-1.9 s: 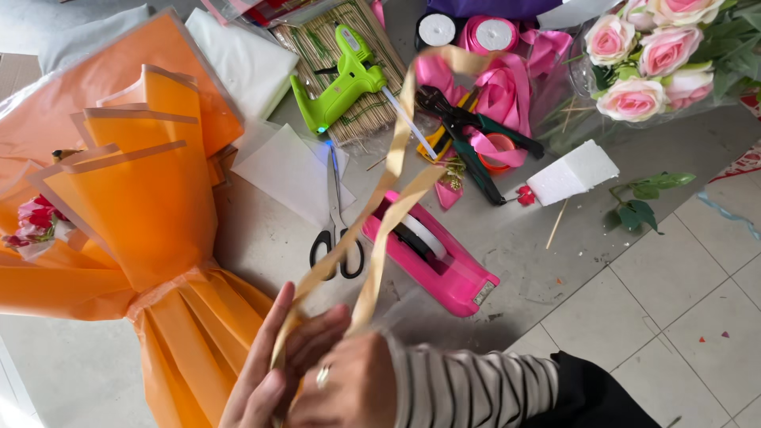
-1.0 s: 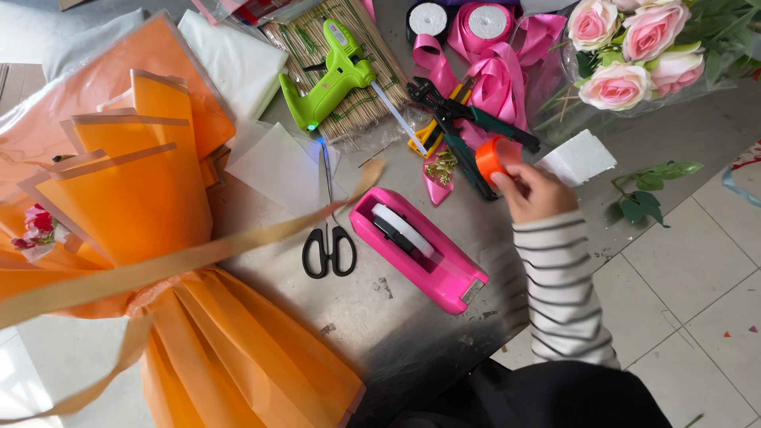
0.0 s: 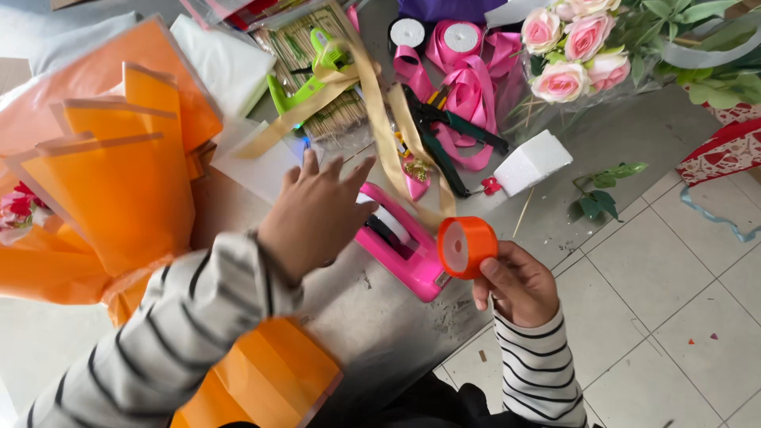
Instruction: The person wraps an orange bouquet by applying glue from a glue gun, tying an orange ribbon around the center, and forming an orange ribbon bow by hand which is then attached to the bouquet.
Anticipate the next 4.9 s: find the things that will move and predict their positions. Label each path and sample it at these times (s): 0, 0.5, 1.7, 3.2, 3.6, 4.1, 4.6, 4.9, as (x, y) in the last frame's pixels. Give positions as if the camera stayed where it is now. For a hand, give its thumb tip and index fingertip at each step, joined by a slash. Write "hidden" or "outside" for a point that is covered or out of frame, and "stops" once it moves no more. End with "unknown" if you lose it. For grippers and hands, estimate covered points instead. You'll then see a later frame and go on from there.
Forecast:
orange ribbon spool: (466, 247) (269, 421) (130, 320) outside outside outside outside (59, 338)
green glue gun: (315, 77) (315, 77) (327, 79) (255, 255) (276, 237) (330, 100) (322, 152) (328, 145)
left hand: (384, 212)/(378, 162) (327, 373)/(324, 368) outside outside outside (109, 415)/(126, 410) (109, 376)/(122, 374) (109, 312)/(117, 311)
right hand: (490, 270)/(480, 261) (345, 344)/(370, 358) (321, 94)/(372, 103) (191, 278)/(182, 279) (201, 276)/(202, 270) (265, 184)/(256, 165) (231, 218)/(235, 195) (182, 272)/(200, 268)

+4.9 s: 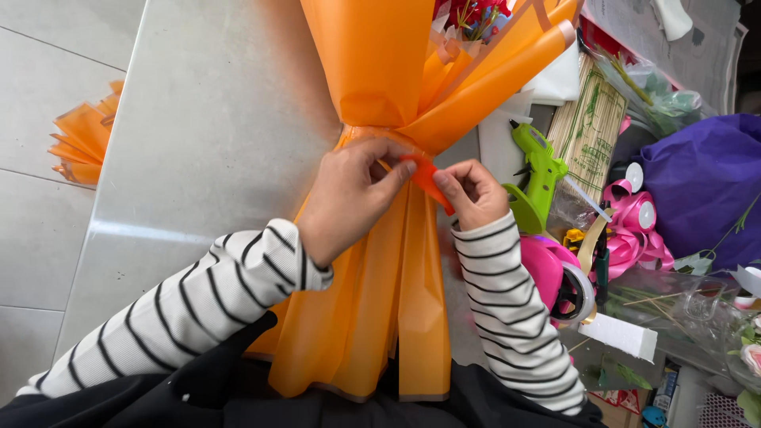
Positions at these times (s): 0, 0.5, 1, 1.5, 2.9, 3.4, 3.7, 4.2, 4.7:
orange ribbon spool: (430, 181) (409, 151) (478, 248) (428, 148) (506, 354) (448, 296) (468, 223) (566, 282) (360, 258)
large orange-wrapped bouquet: (383, 125) (382, 128) (378, 129) (386, 121) (448, 207) (419, 218) (417, 142) (500, 197) (555, 158)
left hand: (414, 170)/(408, 170) (384, 148)/(367, 153) (394, 143)/(335, 130) (414, 146)/(351, 127) (413, 264)/(440, 166) (412, 306)/(421, 193) (406, 305)/(352, 144) (386, 276)/(456, 215) (344, 182)/(312, 119)
right hand: (439, 178)/(442, 186) (420, 150)/(435, 159) (406, 179)/(399, 143) (458, 152)/(454, 144) (569, 176)/(572, 156) (606, 138)/(574, 90) (544, 230)/(515, 169) (597, 332)/(531, 194) (622, 245)/(614, 162)

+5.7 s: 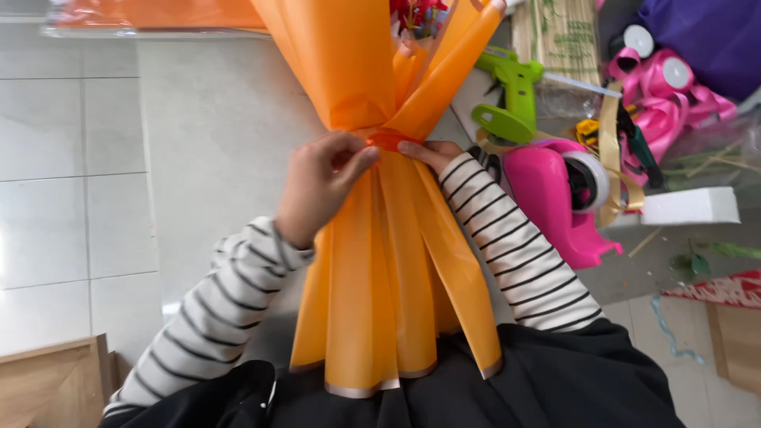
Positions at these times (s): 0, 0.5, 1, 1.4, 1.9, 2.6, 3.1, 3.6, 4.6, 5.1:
orange ribbon spool: (385, 140) (321, 170) (304, 171) (297, 177) (303, 190) (299, 191) (305, 179) (316, 167) (323, 160) (320, 150)
green glue gun: (511, 93) (509, 89) (639, 64) (553, 101) (476, 148) (478, 151) (549, 104) (512, 100) stops
left hand: (373, 154)/(365, 159) (395, 169)/(387, 177) (367, 159)/(370, 163) (337, 145)/(355, 153) (390, 178)/(350, 156) (390, 181)/(349, 155) (384, 179)/(357, 163) (382, 175)/(385, 141) (395, 181)/(343, 158) (391, 177)/(334, 134)
right hand: (383, 145)/(393, 145) (492, 102)/(539, 104) (626, 63)/(651, 33) (542, 160)/(508, 133) (473, 180)/(446, 156) (479, 183)/(469, 169) (541, 143)/(533, 133) (525, 92)/(534, 98) (394, 139)/(399, 135) (396, 144)/(402, 139)

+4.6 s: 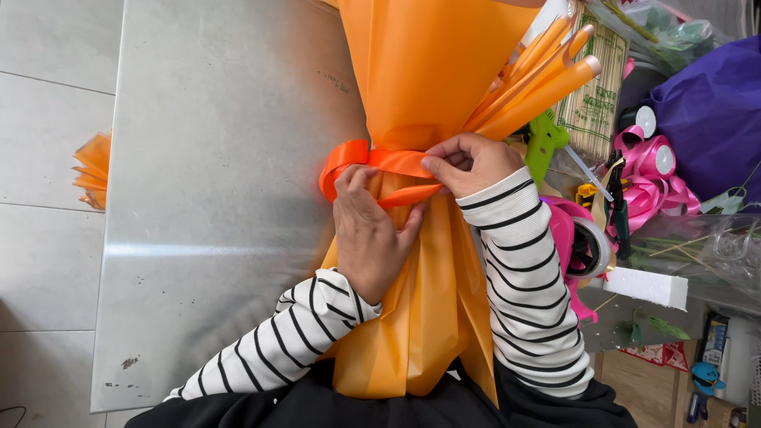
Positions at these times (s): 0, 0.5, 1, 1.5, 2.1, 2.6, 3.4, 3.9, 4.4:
orange ribbon spool: (347, 166) (346, 154) (343, 157) (345, 156) (344, 151) (355, 163) (349, 162) (350, 166) (344, 152)
large orange-wrapped bouquet: (410, 145) (415, 142) (415, 142) (419, 145) (417, 139) (423, 136) (434, 145) (443, 154) (432, 146)
black-handled scissors: (486, 203) (486, 203) (486, 203) (486, 203) (486, 203) (486, 203) (484, 221) (501, 318) (512, 315)
left hand: (421, 210)/(375, 172) (418, 205)/(370, 142) (416, 201)/(415, 162) (415, 199)/(426, 162) (416, 206)/(438, 165) (450, 193)/(429, 178) (438, 173)/(430, 164) (425, 171)/(456, 167) (421, 168)/(419, 160)
right hand: (432, 166)/(435, 161) (431, 171)/(435, 165) (441, 167)/(453, 175) (448, 174)/(454, 186) (450, 174)/(454, 184) (486, 209)/(480, 218) (468, 238)/(492, 212) (471, 367)/(481, 317) (477, 322)/(504, 273)

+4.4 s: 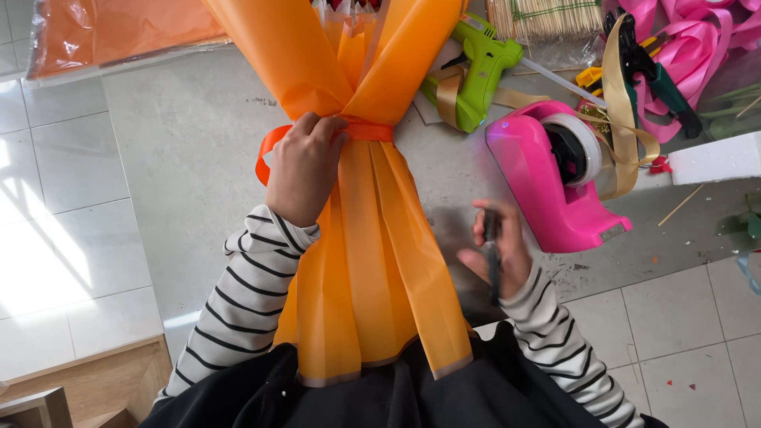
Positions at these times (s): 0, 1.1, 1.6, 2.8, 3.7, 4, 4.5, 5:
orange ribbon spool: (270, 157) (266, 157) (280, 157) (292, 225) (254, 295) (342, 260) (504, 153) (382, 226)
large orange-wrapped bouquet: (353, 117) (356, 119) (164, 97) stops
black-handled scissors: (491, 250) (416, 175) (471, 192) (454, 230) stops
left hand: (343, 141)/(341, 134) (348, 132)/(341, 138) (249, 148)/(244, 126) (301, 231)/(282, 212) (270, 323)/(251, 293) (300, 286)/(300, 261) (228, 275)/(226, 254) (374, 256)/(358, 198)
right hand: (462, 267)/(482, 209) (441, 204)/(432, 174) (483, 232)/(486, 194) (456, 174)/(468, 136) (283, 196)/(283, 177) (352, 265)/(359, 240) (493, 165)/(513, 134) (405, 225)/(389, 187)

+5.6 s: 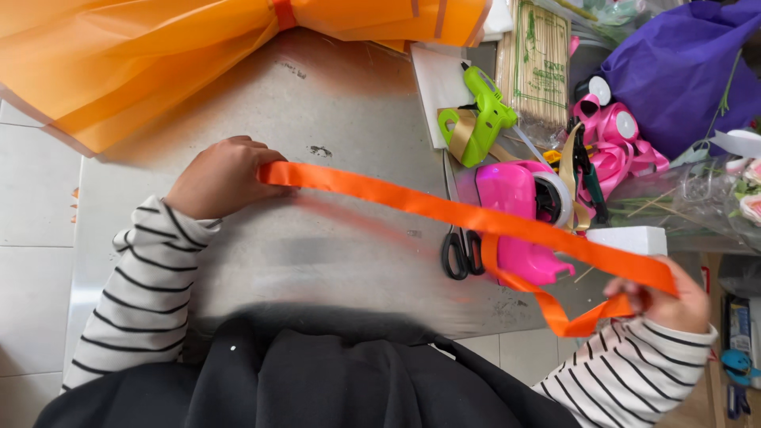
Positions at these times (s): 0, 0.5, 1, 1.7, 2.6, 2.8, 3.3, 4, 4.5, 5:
orange ribbon spool: (410, 202) (432, 159) (487, 217) (487, 219) (454, 178) (451, 176) (443, 183) (458, 182) (428, 190) (436, 197)
left hand: (293, 195)/(288, 183) (470, 261)/(522, 197) (452, 195)/(450, 124) (472, 235)/(494, 185) (443, 194)/(439, 210) (447, 200)/(421, 210) (435, 188)/(419, 198) (445, 212)/(437, 225) (427, 201)/(418, 212) (433, 209)/(440, 185)
right hand: (643, 272)/(637, 285) (520, 256)/(505, 236) (513, 253)/(492, 242) (519, 257)/(507, 242) (452, 246)/(459, 232) (435, 233)/(444, 222) (436, 220)/(442, 207) (468, 210)/(492, 195) (423, 235)/(429, 229) (451, 216)/(457, 212)

